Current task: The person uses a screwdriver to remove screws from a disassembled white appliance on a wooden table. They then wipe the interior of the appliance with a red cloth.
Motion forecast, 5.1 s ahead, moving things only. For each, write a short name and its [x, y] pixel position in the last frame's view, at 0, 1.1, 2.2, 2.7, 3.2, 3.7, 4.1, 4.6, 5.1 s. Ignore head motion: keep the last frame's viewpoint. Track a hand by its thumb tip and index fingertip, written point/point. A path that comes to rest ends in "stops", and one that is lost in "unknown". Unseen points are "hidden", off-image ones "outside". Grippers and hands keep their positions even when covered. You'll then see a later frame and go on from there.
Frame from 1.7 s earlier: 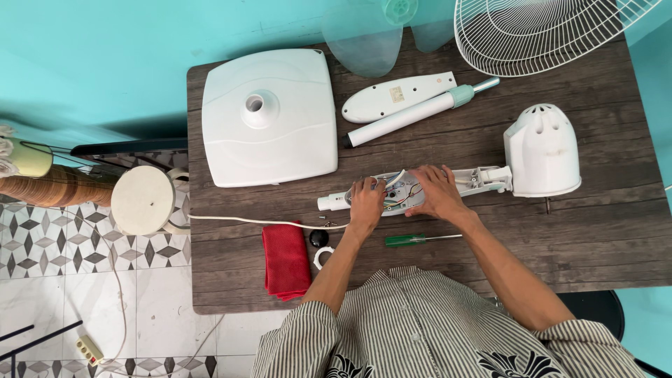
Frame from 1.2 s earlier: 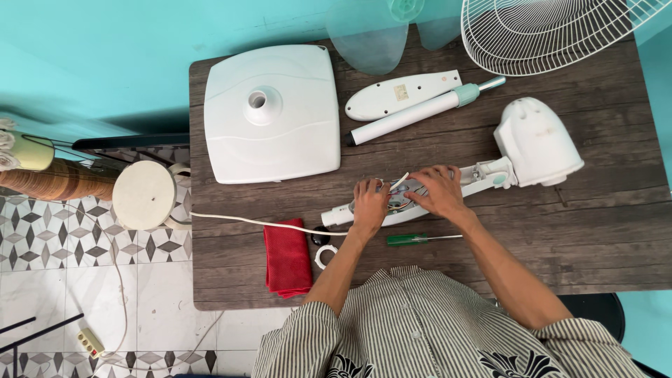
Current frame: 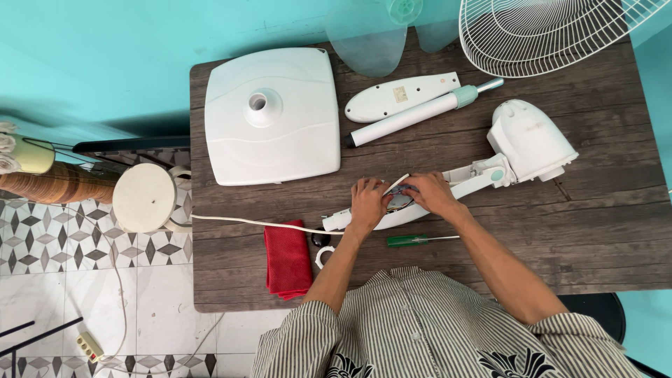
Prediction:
small blue circuit board with wires: [402, 190] [401, 185] [401, 177] [404, 172] stops
left hand: [389, 198]/[389, 186] [381, 228]/[362, 192] [375, 213]/[359, 189] [364, 206]/[360, 194] [362, 205]/[359, 197] stops
right hand: [404, 192]/[400, 185] [406, 185]/[403, 179] [412, 179]/[410, 169] [416, 176]/[415, 167] stops

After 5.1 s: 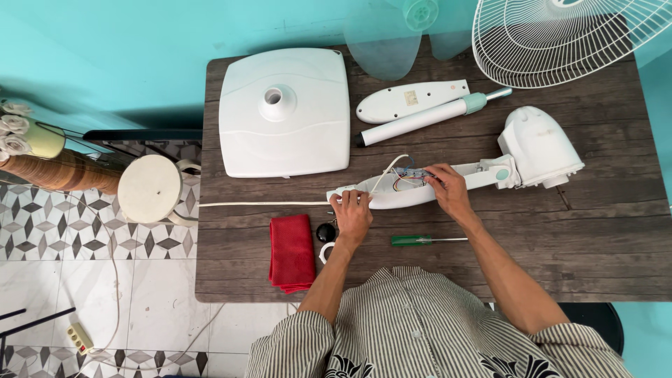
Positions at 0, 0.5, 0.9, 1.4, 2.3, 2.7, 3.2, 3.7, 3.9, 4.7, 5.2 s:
small blue circuit board with wires: [414, 173] [413, 173] [413, 172] [413, 168] [408, 180] [407, 194] [410, 200] [407, 208] stops
white power cord: [269, 203] [269, 202] [269, 200] [267, 208] [259, 212] [262, 215] stops
left hand: [368, 199]/[366, 196] [366, 195]/[363, 195] [354, 191]/[351, 187] [335, 199]/[332, 195] [302, 207]/[300, 203] [311, 218]/[306, 210] [322, 218]/[305, 200] [373, 212]/[373, 192] [387, 218]/[387, 199] [382, 216]/[382, 207] [383, 212]/[385, 203]
right hand: [425, 178]/[424, 168] [427, 180]/[425, 171] [427, 179]/[426, 170] [427, 175]/[425, 165] [423, 184]/[422, 173] [424, 199]/[421, 187] [425, 207]/[424, 194] [425, 216]/[423, 202] [423, 218]/[421, 204] stops

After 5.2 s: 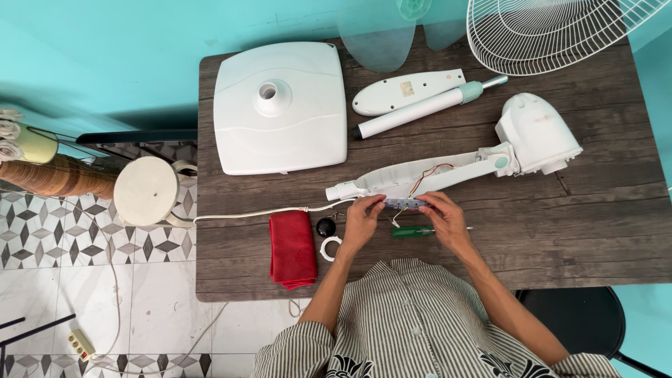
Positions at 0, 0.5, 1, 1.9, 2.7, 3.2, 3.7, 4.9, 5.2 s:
left hand: [383, 204]/[385, 196] [383, 205]/[385, 197] [378, 202]/[379, 197] [339, 226]/[341, 222] [334, 219]/[330, 214] [405, 214]/[399, 189] [405, 210]/[407, 193] [401, 211]/[402, 194] [395, 206]/[395, 190]

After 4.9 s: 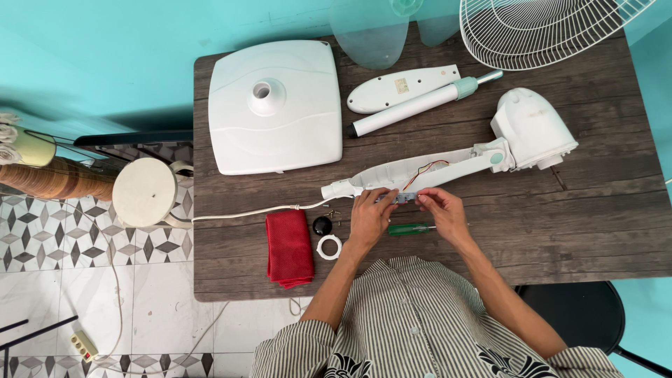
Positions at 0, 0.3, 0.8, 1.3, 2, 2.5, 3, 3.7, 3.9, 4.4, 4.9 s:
small blue circuit board with wires: [402, 197] [397, 193] [385, 181] [382, 181] [381, 181] [379, 174] [384, 170] [381, 163] [384, 162] [387, 168] [400, 210]
left hand: [395, 207]/[396, 190] [390, 202]/[389, 186] [384, 192]/[381, 176] [381, 191]/[378, 176] [380, 192]/[376, 176] [378, 187]/[373, 171] [383, 181]/[379, 165] [381, 173]/[375, 158] [382, 174]/[375, 159] [384, 179]/[378, 164] [394, 225]/[395, 204]
right hand: [422, 197]/[418, 192] [422, 196]/[420, 190] [372, 233]/[370, 226] [353, 229]/[350, 223] [352, 229]/[351, 223] [396, 224]/[396, 220] [433, 179]/[433, 163] [415, 173]/[413, 168] [414, 164]/[414, 158] [430, 167]/[430, 160] [444, 203]/[442, 194]

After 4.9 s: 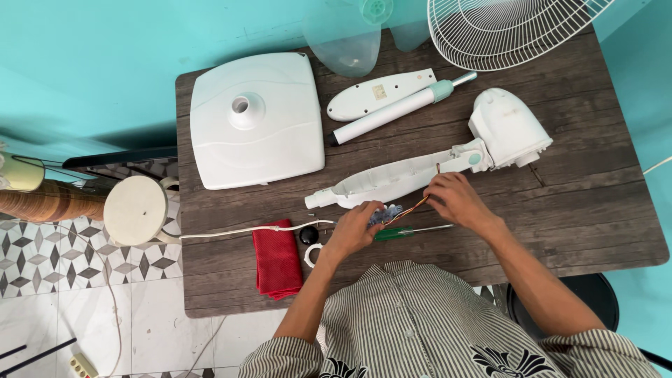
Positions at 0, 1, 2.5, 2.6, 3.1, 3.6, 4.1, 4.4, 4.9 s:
left hand: [381, 229]/[381, 208] [374, 225]/[375, 215] [382, 212]/[370, 165] [381, 212]/[370, 165] [379, 210]/[373, 161] [379, 206]/[374, 160] [376, 205]/[372, 158] [378, 200]/[369, 158] [373, 199]/[359, 177]
right hand: [430, 204]/[427, 195] [423, 209]/[419, 198] [452, 179]/[451, 147] [451, 177]/[452, 146] [451, 177]/[453, 146] [452, 177]/[454, 146] [452, 180]/[456, 149] [450, 178]/[460, 146] [438, 187]/[451, 157]

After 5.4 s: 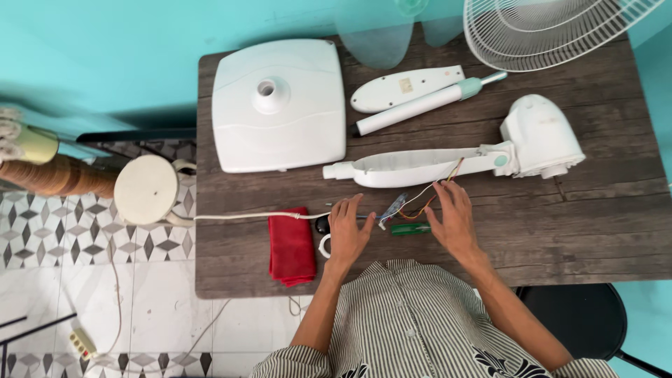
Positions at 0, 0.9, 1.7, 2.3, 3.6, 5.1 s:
folded red cloth: [291, 246] [291, 246] [306, 239] [305, 240] [372, 206] [464, 172]
left hand: [373, 215]/[360, 195] [318, 240]/[293, 226] [315, 251]/[287, 244] [308, 252]/[293, 246] [371, 227]/[361, 194] [454, 182]/[425, 153]
right hand: [428, 209]/[437, 184] [367, 241]/[367, 214] [364, 239]/[363, 214] [363, 238]/[361, 213] [388, 212]/[384, 189] [464, 182]/[458, 168]

